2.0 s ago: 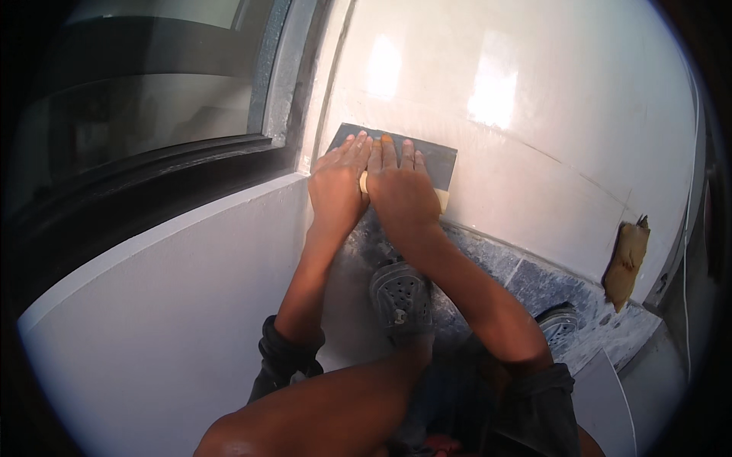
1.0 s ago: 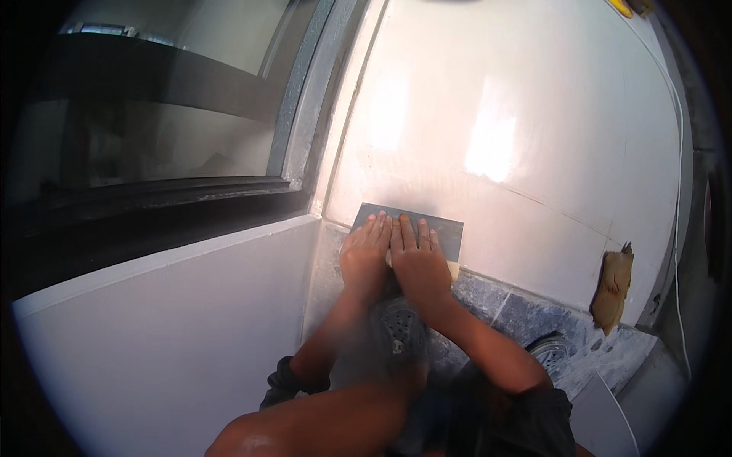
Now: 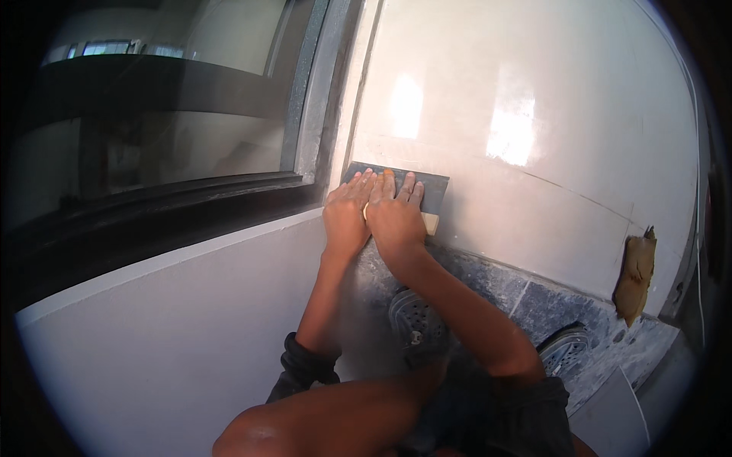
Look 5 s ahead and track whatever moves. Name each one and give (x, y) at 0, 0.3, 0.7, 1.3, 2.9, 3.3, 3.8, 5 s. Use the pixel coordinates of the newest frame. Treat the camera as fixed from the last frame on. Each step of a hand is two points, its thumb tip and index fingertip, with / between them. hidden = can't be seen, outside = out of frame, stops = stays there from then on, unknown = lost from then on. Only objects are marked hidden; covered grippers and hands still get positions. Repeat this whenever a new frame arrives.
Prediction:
wide metal scraper with wooden handle: (392, 197) (392, 199) (393, 192) (392, 200) (380, 207) (374, 204) (399, 208) (423, 144)
left hand: (371, 206)/(374, 178) (373, 204)/(374, 177) (373, 200)/(375, 173) (372, 201)/(373, 177) (336, 213)/(328, 195) (361, 214)/(351, 200) (377, 205)/(339, 177) (379, 222)/(346, 197)
right hand: (387, 210)/(385, 180) (383, 205)/(384, 181) (385, 202)/(386, 176) (382, 204)/(381, 176) (354, 213)/(355, 213) (359, 213)/(362, 213) (382, 209)/(386, 202) (393, 144)/(382, 80)

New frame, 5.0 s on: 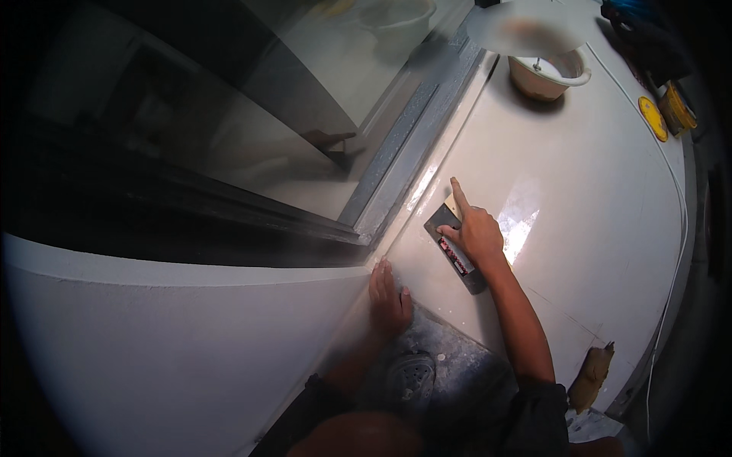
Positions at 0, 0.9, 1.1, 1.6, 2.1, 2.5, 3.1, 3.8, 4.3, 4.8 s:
wide metal scraper with wooden handle: (463, 242) (434, 266) (440, 257) (437, 260) (441, 261) (431, 278) (435, 268) (429, 264) (427, 269) (427, 273)
left hand: (402, 292)/(384, 263) (400, 291)/(380, 265) (399, 291)/(381, 264) (399, 291)/(378, 264) (395, 293)/(375, 265) (384, 297)/(376, 281) (383, 306)/(377, 294) stops
right hand: (439, 234)/(451, 180) (411, 251)/(416, 205) (418, 248)/(423, 203) (413, 253)/(419, 203) (414, 256)/(419, 205) (404, 265)/(405, 216) (418, 257)/(418, 209) (411, 249)/(422, 213) (404, 256)/(411, 228) (400, 264)/(405, 234)

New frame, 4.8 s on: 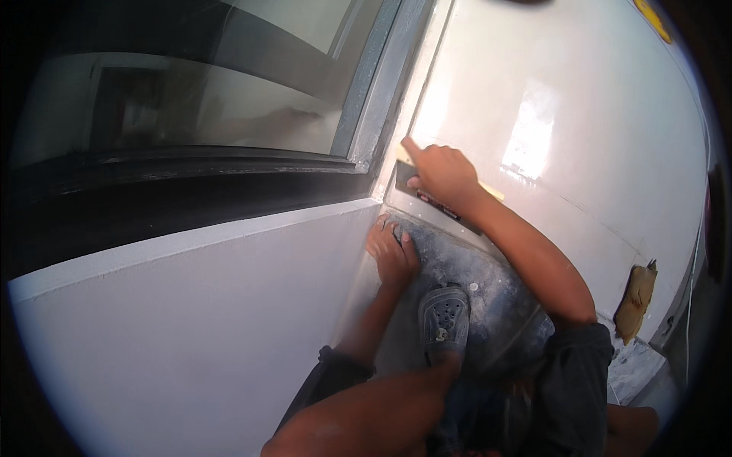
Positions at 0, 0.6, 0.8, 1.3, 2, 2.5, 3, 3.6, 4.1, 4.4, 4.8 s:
wide metal scraper with wooden handle: (446, 192) (457, 206) (463, 200) (460, 200) (475, 204) (470, 217) (501, 216) (517, 237) (530, 242) (549, 237) (546, 252)
right hand: (415, 186)/(414, 151) (426, 200)/(426, 165) (429, 194)/(428, 161) (428, 188)/(427, 157) (447, 199)/(443, 165) (441, 205)/(437, 174) (473, 214)/(467, 182) (489, 227)/(490, 194) (504, 232)/(508, 200) (515, 237)/(523, 203) (515, 244)/(523, 211)

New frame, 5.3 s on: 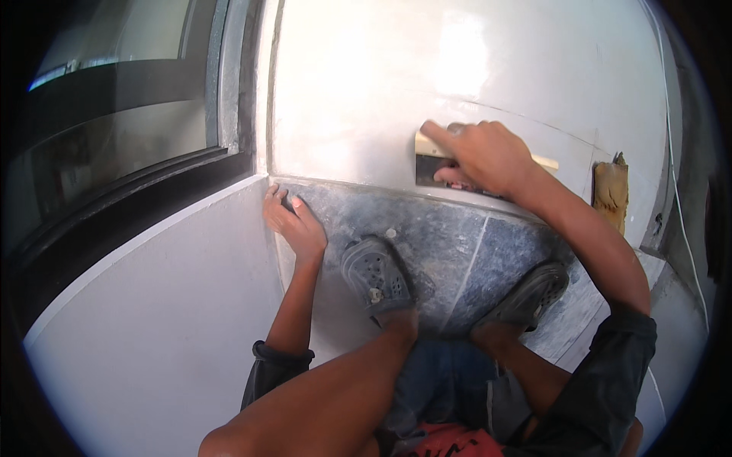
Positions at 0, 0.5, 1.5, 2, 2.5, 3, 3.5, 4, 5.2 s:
wide metal scraper with wooden handle: (483, 167) (498, 167) (397, 145) (392, 129) (330, 116) (331, 118) (335, 125) (336, 130) (348, 149)
left hand: (297, 199)/(281, 189) (294, 200)/(281, 192) (304, 199)/(289, 189) (310, 198)/(293, 188) (314, 199)/(297, 186) (312, 200)/(294, 186) stops
right hand: (443, 177)/(439, 134) (462, 179)/(460, 136) (357, 156)/(355, 115) (353, 134)/(355, 95) (296, 118)/(301, 82) (300, 123)/(301, 90) (305, 128)/(303, 101) (300, 143)/(299, 107) (313, 150)/(306, 124)

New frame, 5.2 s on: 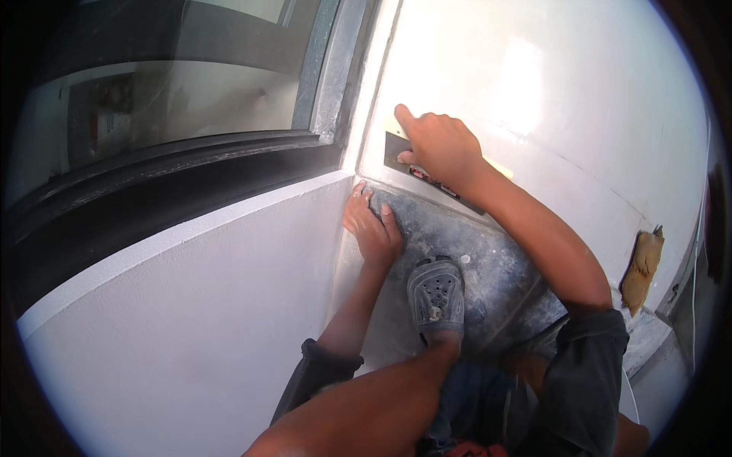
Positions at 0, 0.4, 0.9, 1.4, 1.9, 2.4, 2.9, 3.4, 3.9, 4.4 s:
wide metal scraper with wooden handle: (444, 168) (437, 172) (465, 180) (624, 175) (661, 188) (689, 211) (701, 237) (703, 243) (621, 168) (570, 132)
left hand: (387, 206)/(369, 188) (387, 204)/(370, 188) (387, 203)/(368, 185) (482, 178)/(462, 136) (531, 196)/(517, 148) (436, 186)/(398, 150) (542, 265)/(557, 220) (579, 274)/(600, 249) (455, 121)/(447, 85) (443, 120)/(437, 90)
right hand: (408, 159)/(409, 132) (401, 160)/(402, 137) (431, 173)/(437, 139) (632, 139)/(638, 141) (684, 181)/(684, 184) unknown

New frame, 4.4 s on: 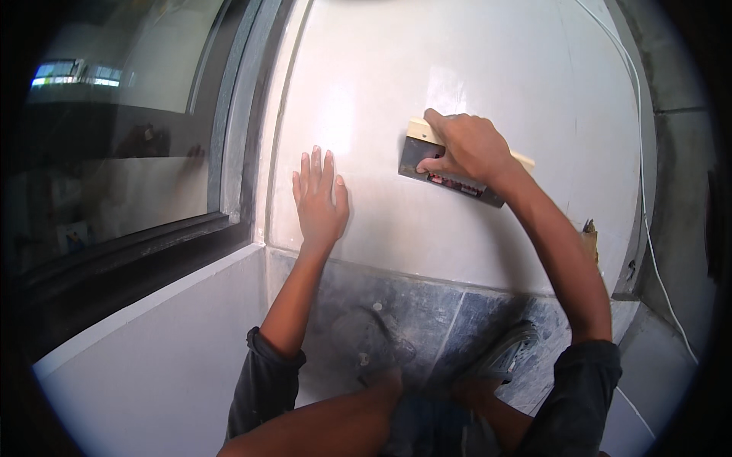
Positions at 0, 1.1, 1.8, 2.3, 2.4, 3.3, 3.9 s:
wide metal scraper with wooden handle: (462, 162) (438, 147) (414, 249) (407, 240) (406, 235) (413, 228) (418, 209)
right hand: (425, 160)/(446, 124) (396, 156)/(412, 115) (398, 255)/(387, 233) (426, 255)/(426, 223) (430, 244)/(426, 212) (441, 232)/(435, 199) (447, 219)/(441, 183)

